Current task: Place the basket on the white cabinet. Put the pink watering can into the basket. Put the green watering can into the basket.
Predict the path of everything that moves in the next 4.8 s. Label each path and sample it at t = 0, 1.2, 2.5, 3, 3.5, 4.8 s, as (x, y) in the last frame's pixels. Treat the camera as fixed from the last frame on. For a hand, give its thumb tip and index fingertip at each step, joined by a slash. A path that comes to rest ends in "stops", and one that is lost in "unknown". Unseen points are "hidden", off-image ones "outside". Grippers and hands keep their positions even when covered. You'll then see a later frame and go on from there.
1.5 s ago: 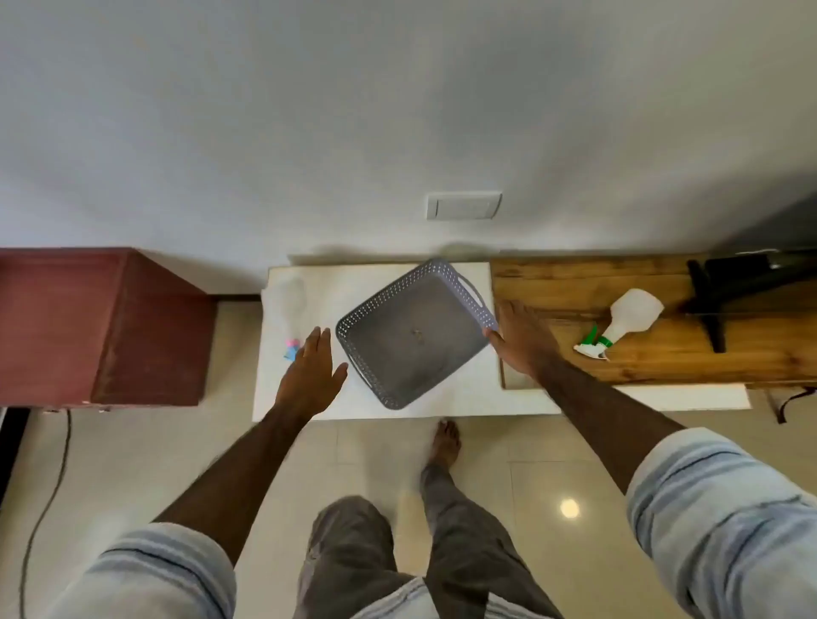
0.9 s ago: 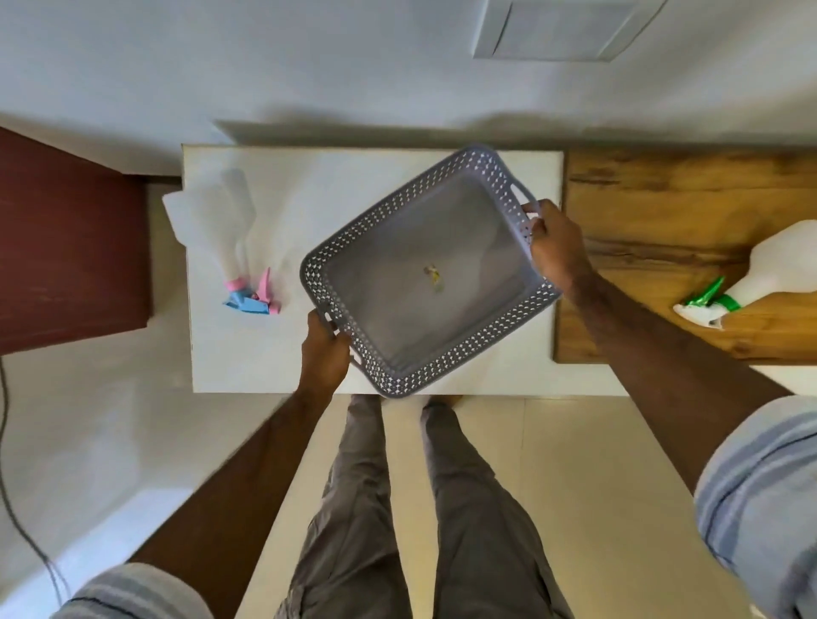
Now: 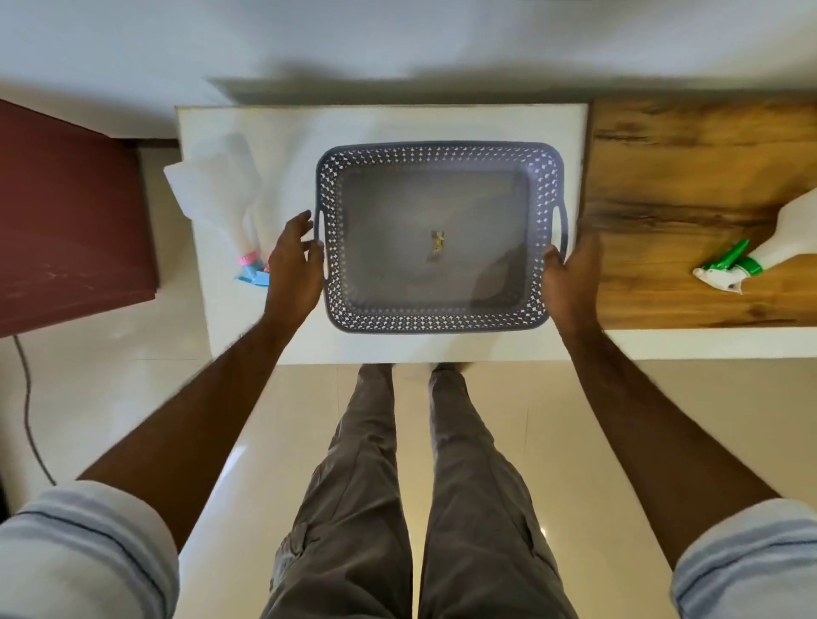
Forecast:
spray bottle with blue head and pink trigger: (220, 208) (198, 228) (374, 206) stops
spray bottle with green trigger: (781, 243) (781, 243) (781, 243) outside (758, 247) (441, 197)
left hand: (316, 241)/(311, 214) (174, 237)/(177, 258) (337, 155)/(348, 117) (642, 285)/(651, 281) (635, 284)/(654, 275) (341, 258)/(325, 232)
right hand: (554, 248)/(575, 229) (216, 227)/(169, 204) (476, 251)/(481, 212) (769, 278)/(781, 231) (750, 270)/(761, 217) (449, 217)/(428, 191)

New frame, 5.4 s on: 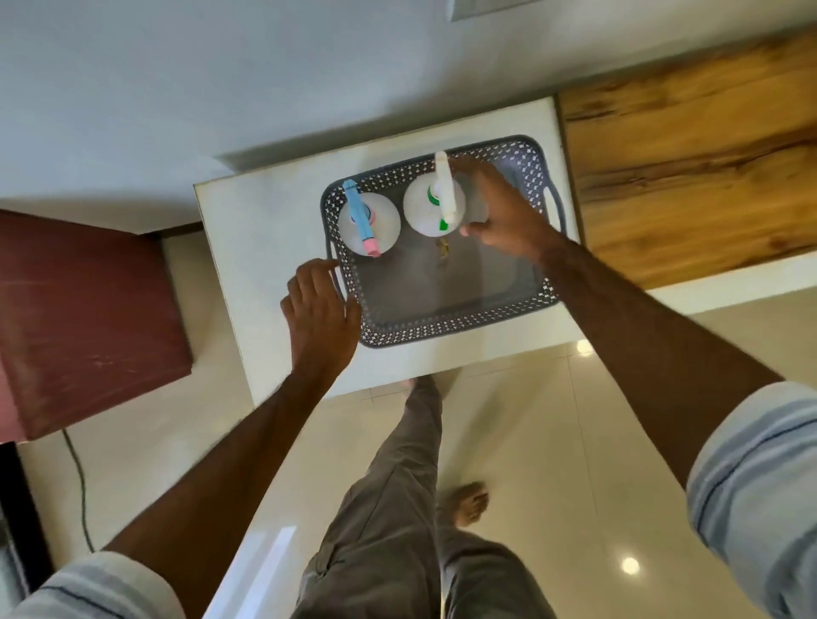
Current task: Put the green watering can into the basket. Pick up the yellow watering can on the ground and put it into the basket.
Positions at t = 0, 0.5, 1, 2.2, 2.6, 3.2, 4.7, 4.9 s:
left hand: (353, 298)/(334, 267) outside/(697, 527) outside outside outside outside outside outside
right hand: (461, 236)/(454, 173) outside outside outside outside outside outside outside

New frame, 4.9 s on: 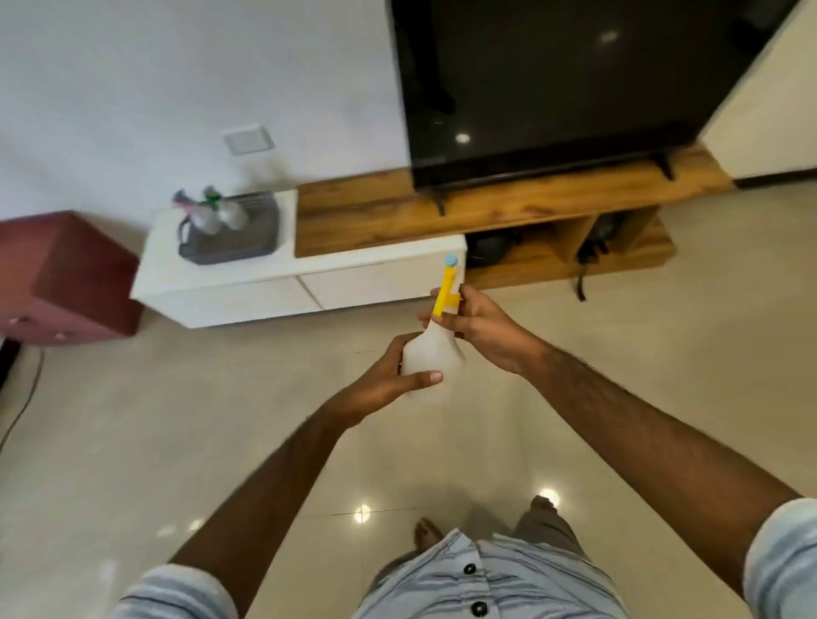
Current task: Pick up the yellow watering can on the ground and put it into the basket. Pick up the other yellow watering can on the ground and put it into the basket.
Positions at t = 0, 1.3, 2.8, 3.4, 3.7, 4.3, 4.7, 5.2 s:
spray bottle with yellow trigger and blue nozzle: (434, 345) (242, 199) (271, 204) stops
left hand: (443, 372)/(425, 335) (180, 221)/(184, 217) (215, 196)/(222, 183) (242, 270)/(282, 260) (222, 429)/(266, 440) outside outside outside
right hand: (435, 316)/(435, 303) (226, 185)/(232, 179) (253, 199)/(274, 183) (242, 301)/(280, 311) (190, 485)/(213, 539) outside outside outside

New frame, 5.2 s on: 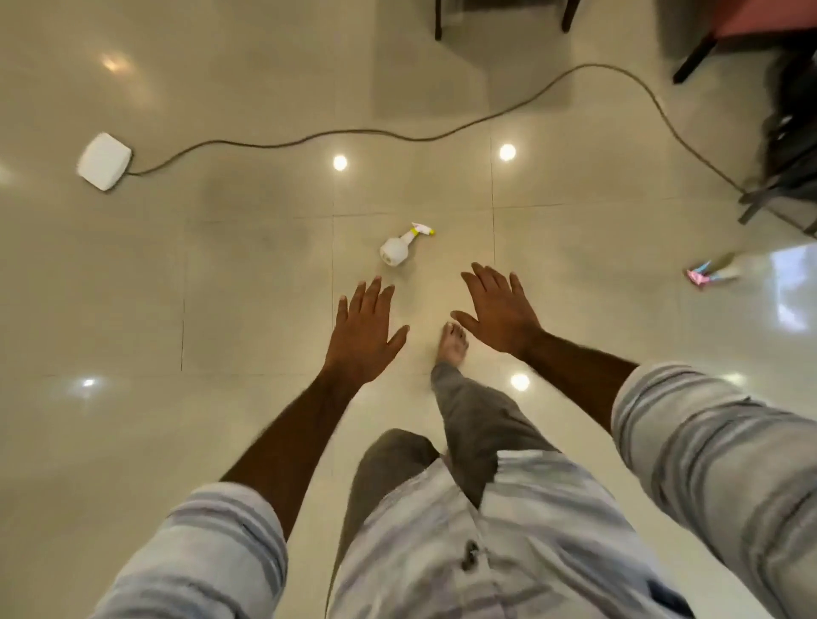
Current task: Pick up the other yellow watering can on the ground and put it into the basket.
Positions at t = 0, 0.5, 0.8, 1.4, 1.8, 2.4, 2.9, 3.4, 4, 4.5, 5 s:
round spray bottle with yellow collar and nozzle: (401, 246) (401, 246) (401, 247) (419, 219) (502, 202) outside outside outside outside outside outside
left hand: (406, 327)/(388, 288) (396, 260)/(389, 242) (399, 261)/(383, 242) (403, 210)/(406, 216) (491, 178)/(487, 229) outside outside outside outside outside outside
right hand: (457, 313)/(469, 275) (417, 243)/(431, 245) (409, 249)/(414, 255) (426, 200)/(427, 203) (520, 180)/(533, 185) outside outside outside outside outside outside

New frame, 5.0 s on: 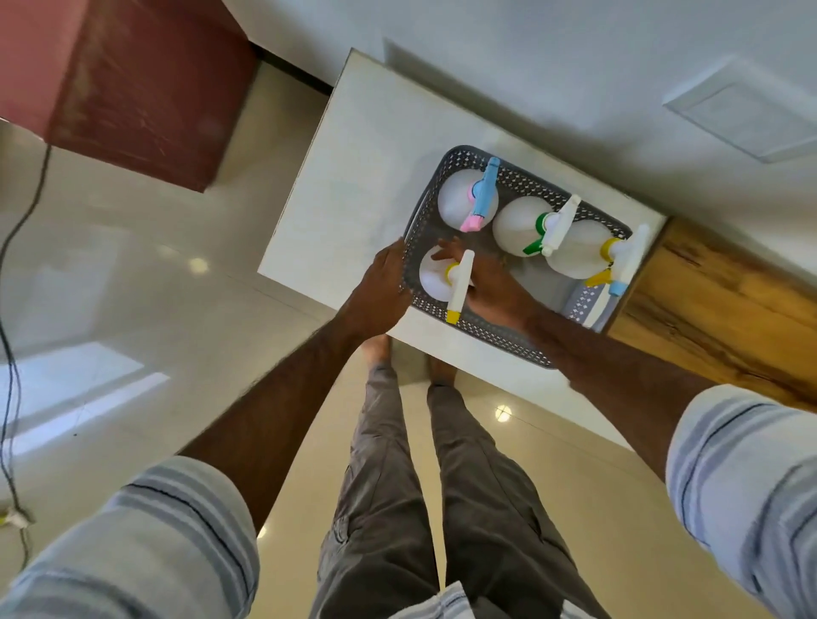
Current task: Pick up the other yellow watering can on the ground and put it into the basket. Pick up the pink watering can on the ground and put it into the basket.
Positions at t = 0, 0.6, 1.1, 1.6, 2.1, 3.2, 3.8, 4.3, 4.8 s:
left hand: (416, 287)/(411, 249) (361, 427)/(309, 355) outside outside outside outside outside outside outside
right hand: (462, 278)/(444, 253) (418, 421)/(425, 316) outside outside outside outside outside outside outside

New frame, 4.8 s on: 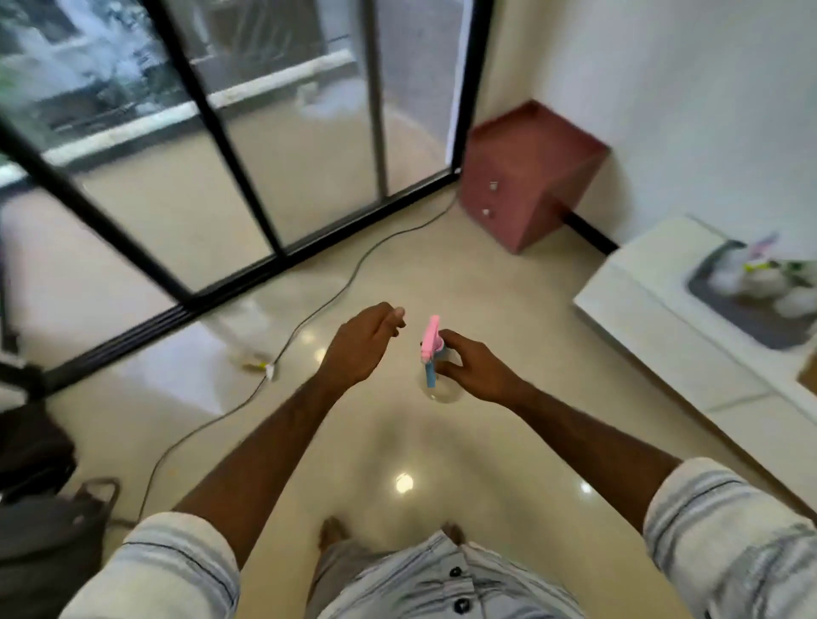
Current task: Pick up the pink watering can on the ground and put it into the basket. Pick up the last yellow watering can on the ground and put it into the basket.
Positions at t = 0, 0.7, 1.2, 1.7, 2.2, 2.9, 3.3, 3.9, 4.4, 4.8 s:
spray bottle with pink head and blue trigger: (440, 369) (779, 268) outside (785, 274) (789, 270) outside hidden hidden hidden hidden
left hand: (399, 308)/(401, 332) (708, 252)/(709, 252) (764, 244)/(758, 241) (725, 265)/(723, 255) (722, 269)/(720, 256) (700, 192)/(671, 171) (515, 242)/(477, 229) (299, 297)/(261, 303) (190, 318)/(170, 323) (202, 355)/(193, 356)
right hand: (432, 364)/(428, 348) (763, 280)/(766, 265) outside (775, 290)/(773, 279) (787, 290)/(788, 278) (712, 195)/(703, 169) (539, 227)/(517, 198) (320, 266)/(290, 253) (226, 288)/(209, 279) (219, 335)/(215, 327)

